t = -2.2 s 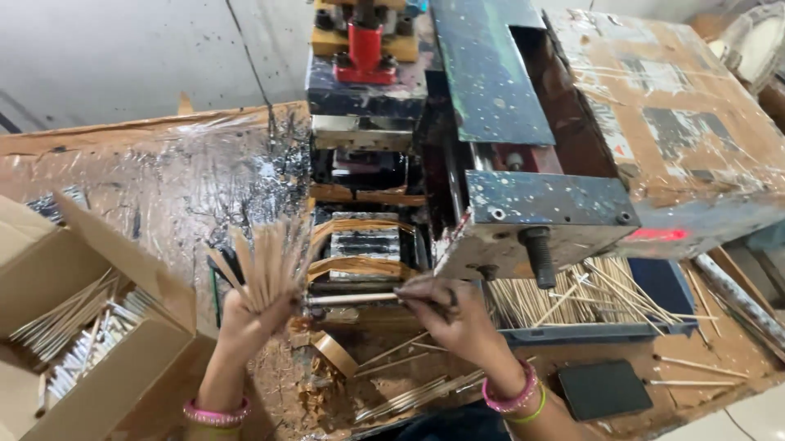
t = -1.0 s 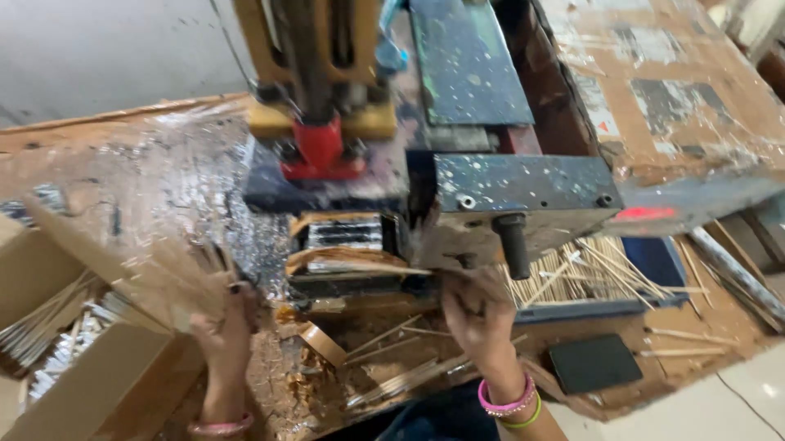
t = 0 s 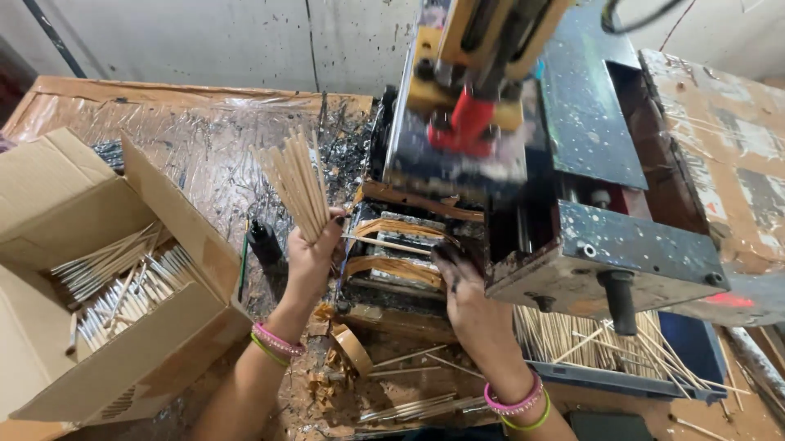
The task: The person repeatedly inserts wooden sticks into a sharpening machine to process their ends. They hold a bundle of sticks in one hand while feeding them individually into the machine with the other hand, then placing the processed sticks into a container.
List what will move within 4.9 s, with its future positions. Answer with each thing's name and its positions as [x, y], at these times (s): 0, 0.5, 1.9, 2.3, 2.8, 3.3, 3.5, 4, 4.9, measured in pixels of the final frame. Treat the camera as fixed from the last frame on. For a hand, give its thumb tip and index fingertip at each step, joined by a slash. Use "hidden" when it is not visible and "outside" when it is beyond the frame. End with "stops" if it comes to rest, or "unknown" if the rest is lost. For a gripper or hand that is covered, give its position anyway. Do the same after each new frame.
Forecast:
bundle of wooden sticks: [300, 194] [297, 207] [302, 193] [308, 203] [213, 282] [313, 287] [271, 210] [270, 247] [312, 201]
wooden stick: hidden hidden hidden hidden hidden [415, 339] [369, 268] [381, 291] [393, 252]
left hand: [337, 226]/[344, 221] [335, 232]/[341, 235] [346, 227]/[351, 221] [343, 232]/[349, 237] [279, 304]/[276, 298] [336, 316]/[344, 314] [315, 245]/[322, 247] [320, 269]/[328, 261] [343, 230]/[352, 222]
right hand: [453, 282]/[434, 251] [452, 278]/[461, 276] [468, 282]/[455, 254] [467, 279]/[481, 277] [544, 352]/[553, 338] [449, 345]/[447, 335] [424, 300]/[415, 286] [453, 320]/[433, 302] [463, 303]/[442, 259]

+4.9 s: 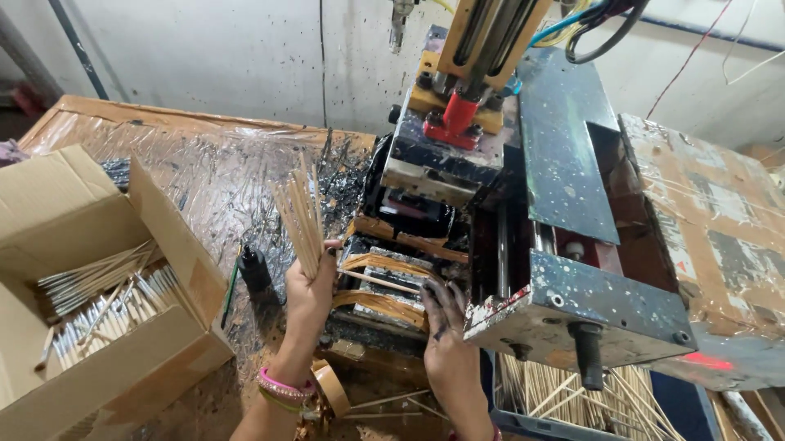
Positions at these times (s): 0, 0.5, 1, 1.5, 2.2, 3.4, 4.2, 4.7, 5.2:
bundle of wooden sticks: [303, 224] [305, 223] [305, 229] [245, 348] [309, 218] [291, 372] [300, 224] [297, 241] [225, 371]
wooden stick: hidden hidden hidden hidden hidden [360, 360] [380, 277] [378, 275] hidden
left hand: [330, 255]/[340, 248] [335, 254]/[345, 249] [332, 260]/[341, 263] [287, 372]/[291, 369] [341, 257]/[346, 261] [299, 371]/[307, 368] [328, 261]/[324, 274] [320, 265]/[320, 281] [261, 362]/[264, 358]
right hand: [444, 337]/[426, 290] [440, 317]/[433, 295] [443, 314]/[448, 304] [530, 398]/[541, 384] [450, 321]/[425, 290] [501, 401]/[500, 383] [438, 319]/[430, 289] [441, 305]/[449, 301] [500, 404]/[506, 385]

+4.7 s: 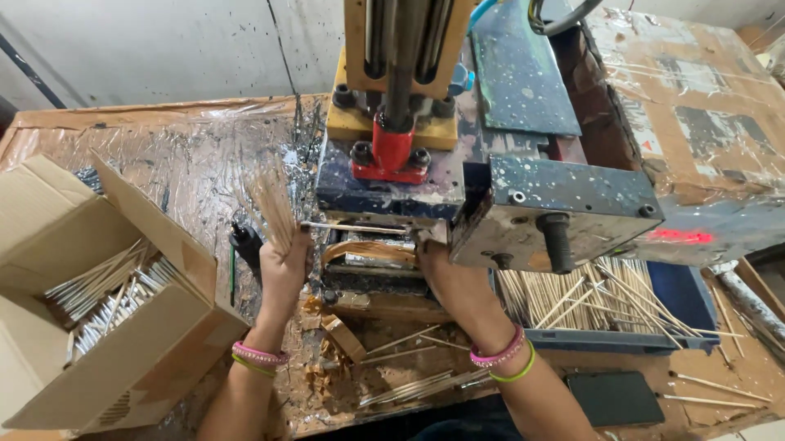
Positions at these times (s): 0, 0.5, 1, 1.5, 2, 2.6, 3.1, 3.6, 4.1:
bundle of wooden sticks: [273, 212] [239, 347] [248, 216] [281, 197] [234, 260] [329, 287] [274, 184] [266, 193] [274, 348]
wooden stick: hidden hidden [345, 249] [369, 262] [398, 278] hidden hidden hidden hidden
wooden stick: hidden hidden hidden hidden hidden [383, 319] [366, 229] [361, 229] hidden
left hand: [301, 231]/[306, 246] [271, 333]/[273, 329] [290, 243]/[293, 264] [319, 223]/[311, 242] [277, 271]/[288, 269] [333, 313]/[348, 307] [313, 212]/[328, 208] [297, 213]/[320, 222] [283, 341]/[289, 332]
right hand: [422, 244]/[430, 237] [497, 324]/[500, 305] [421, 270]/[396, 251] [434, 257]/[427, 240] [473, 296]/[477, 280] [441, 315]/[432, 310] [434, 260]/[420, 232] [426, 239]/[436, 238] [502, 310]/[512, 298]

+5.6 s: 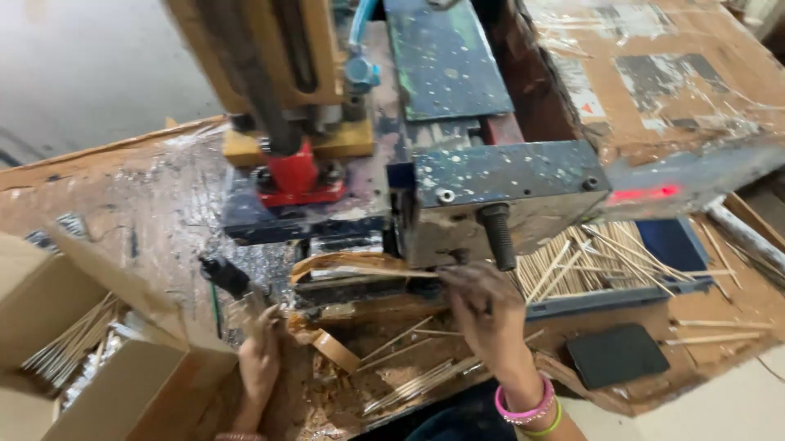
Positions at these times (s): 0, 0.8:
bundle of wooden sticks: [251, 312] [225, 232]
left hand: [266, 328]/[267, 312] [270, 253]/[274, 276]
right hand: [449, 282]/[444, 269] [395, 264]/[369, 251]

